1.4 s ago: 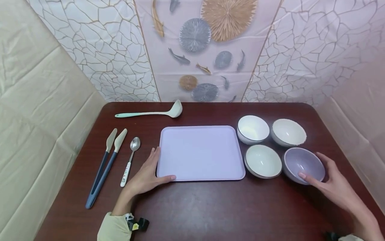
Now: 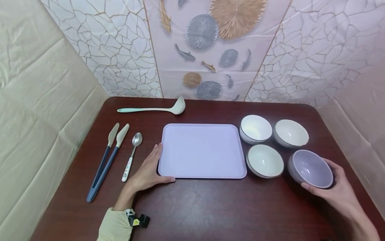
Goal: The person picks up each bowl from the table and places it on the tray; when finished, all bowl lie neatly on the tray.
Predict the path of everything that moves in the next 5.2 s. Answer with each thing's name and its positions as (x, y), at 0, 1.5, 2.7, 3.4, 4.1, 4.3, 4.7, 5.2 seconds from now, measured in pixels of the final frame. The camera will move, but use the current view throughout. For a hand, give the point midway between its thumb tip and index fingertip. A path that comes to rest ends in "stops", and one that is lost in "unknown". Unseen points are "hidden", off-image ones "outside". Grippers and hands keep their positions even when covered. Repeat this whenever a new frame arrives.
purple bowl: (311, 169) (177, 129) (180, 130) stops
white bowl with scalloped rim: (291, 134) (291, 134) (291, 134) (291, 134) (292, 134) (299, 133) (267, 154) (218, 134)
right hand: (316, 171) (185, 129) (307, 149) (299, 136) (297, 134) (304, 134) (273, 154) (224, 135)

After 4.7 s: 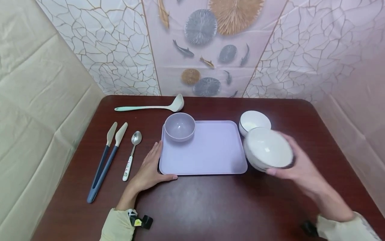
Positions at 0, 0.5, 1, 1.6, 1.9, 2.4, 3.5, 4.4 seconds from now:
white bowl with scalloped rim: (268, 149) (219, 131) (213, 128) stops
pale green bowl with dark rim: (265, 157) (265, 157) (265, 157) (265, 157) (265, 157) (265, 157) (265, 155) (244, 181)
right hand: (273, 150) (224, 132) (219, 128) (220, 130) (222, 148) (272, 188) (269, 156) (251, 178)

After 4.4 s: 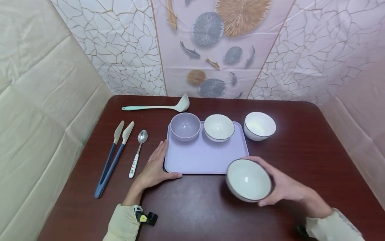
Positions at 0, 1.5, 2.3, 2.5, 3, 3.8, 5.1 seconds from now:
pale green bowl with dark rim: (248, 181) (185, 157) stops
white bowl with smooth dark rim: (259, 126) (259, 126) (259, 126) (259, 126) (259, 126) (259, 127) (233, 159)
right hand: (255, 178) (192, 157) (248, 180) (269, 165) (269, 132) (265, 128) (241, 159)

